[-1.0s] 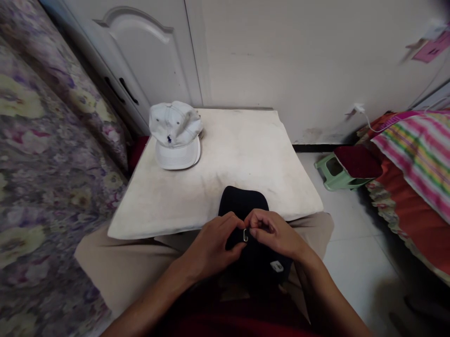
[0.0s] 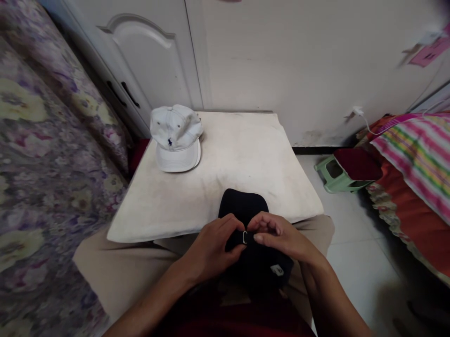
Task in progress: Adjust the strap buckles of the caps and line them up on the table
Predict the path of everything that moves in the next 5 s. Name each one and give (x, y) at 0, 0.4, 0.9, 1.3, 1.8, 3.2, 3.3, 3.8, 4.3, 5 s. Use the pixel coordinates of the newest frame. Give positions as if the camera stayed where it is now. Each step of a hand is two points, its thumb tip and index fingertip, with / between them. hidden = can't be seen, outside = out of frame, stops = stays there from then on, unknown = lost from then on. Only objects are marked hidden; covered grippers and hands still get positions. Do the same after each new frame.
dark navy baseball cap: (254, 244) (254, 242) (254, 242) (255, 242) (254, 242) (248, 244) (248, 244) (247, 242) (247, 240) (245, 238)
left hand: (239, 245)/(244, 237) (239, 244)/(244, 236) (239, 246)/(244, 237) (243, 248)/(247, 234) (239, 242)/(243, 244) (246, 239)/(244, 246) (246, 237)/(242, 246) (242, 230)/(235, 245) (243, 237)/(234, 244) (239, 239)/(233, 243)
right hand: (253, 239)/(251, 231) (247, 237)/(248, 231) (251, 240)/(251, 231) (250, 241)/(251, 234) (250, 245)/(249, 236) (250, 246)/(256, 246) (250, 246)/(255, 246) (250, 241)/(257, 244) (257, 239)/(260, 246) (262, 240)/(265, 243)

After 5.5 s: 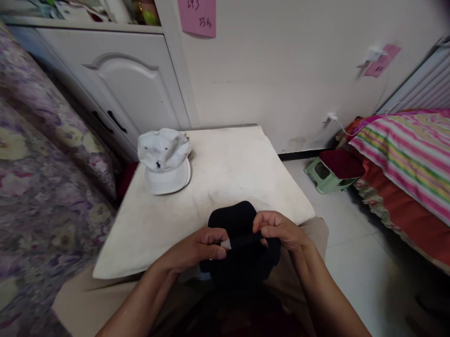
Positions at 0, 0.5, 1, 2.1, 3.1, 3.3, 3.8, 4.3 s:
dark navy baseball cap: (239, 251) (239, 260) (238, 271) (231, 213) (229, 211) (230, 212) (229, 213) (227, 214)
left hand: (229, 258)/(221, 256) (215, 246)/(215, 250) (200, 235)/(217, 230) (212, 184)/(213, 187) (208, 187)/(213, 187) (209, 188)/(213, 186) (207, 189)/(207, 178) (203, 187)/(202, 178)
right hand: (261, 232)/(256, 231) (273, 237)/(258, 230) (275, 215)/(265, 216) (252, 184)/(244, 189) (253, 186)/(250, 185) (253, 189)/(251, 188) (249, 187)/(246, 186) (246, 188)/(244, 187)

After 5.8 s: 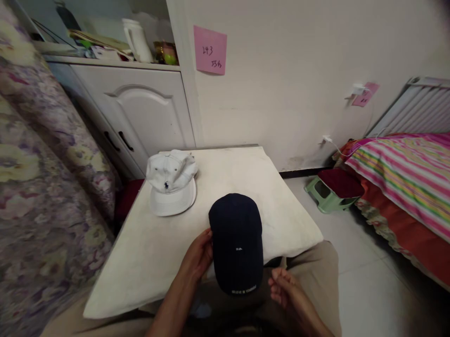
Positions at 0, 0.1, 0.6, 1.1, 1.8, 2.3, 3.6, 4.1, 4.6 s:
dark navy baseball cap: (236, 242) (236, 243) (242, 240) (261, 171) (255, 158) (257, 160) stops
right hand: (274, 272)/(273, 277) (267, 280)/(259, 278) (267, 276)/(261, 263) (273, 194)/(274, 185) (267, 167)/(267, 166) (274, 169)/(272, 169) unknown

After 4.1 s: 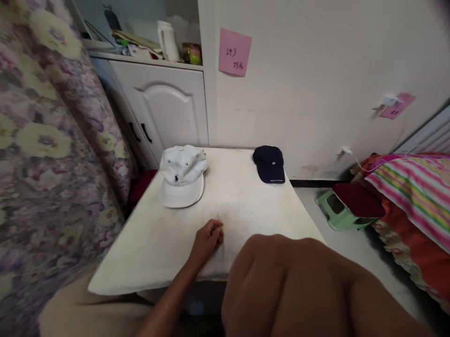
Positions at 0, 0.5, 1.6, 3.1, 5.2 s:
pale blue denim baseball cap: (183, 173) (183, 173) (183, 173) (184, 151) (238, 267)

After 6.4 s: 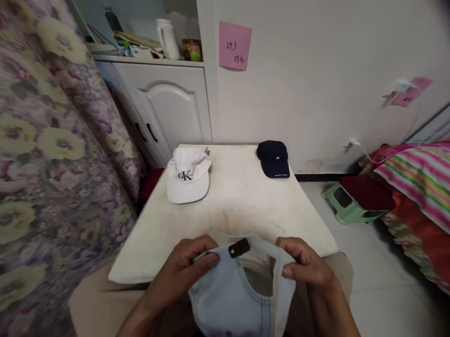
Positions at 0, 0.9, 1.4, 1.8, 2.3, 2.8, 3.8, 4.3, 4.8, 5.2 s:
pale blue denim baseball cap: (241, 292) (239, 260) (240, 281) (240, 277) (233, 284) (236, 280) (241, 264) (239, 267) stops
left hand: (217, 255)/(215, 268) (207, 212)/(205, 221) (215, 253)/(208, 268) (217, 246)/(209, 261) (219, 257)/(211, 271) (222, 249)/(214, 264) (235, 232)/(235, 240) (239, 237)/(240, 245) stops
right hand: (284, 274)/(280, 271) (292, 226)/(292, 222) (283, 269)/(277, 265) (280, 246)/(274, 249) (251, 249)/(257, 256) (252, 240)/(256, 248) (249, 225)/(250, 234) (247, 225)/(244, 234) (245, 233)/(245, 236) (241, 235)/(243, 235)

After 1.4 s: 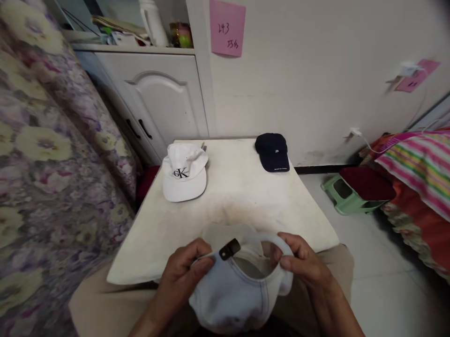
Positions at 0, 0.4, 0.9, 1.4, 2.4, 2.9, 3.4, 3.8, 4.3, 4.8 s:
pale blue denim baseball cap: (239, 284) (239, 279) (233, 284) (235, 280) (240, 265) stops
left hand: (212, 255)/(206, 270) (214, 248)/(207, 263) (217, 258)/(209, 273) (219, 250)/(212, 265) (232, 232)/(233, 239) (238, 237)/(238, 244) (238, 239)/(236, 245) (237, 239)/(237, 244) (226, 238)/(227, 242) (227, 241)/(228, 245)
right hand: (284, 269)/(278, 264) (280, 245)/(274, 248) (251, 246)/(257, 253) (251, 237)/(256, 245) (247, 224)/(249, 233) (245, 224)/(243, 234) (244, 233)/(244, 235) (239, 235)/(241, 234) (248, 231)/(247, 234) (238, 235)/(239, 236)

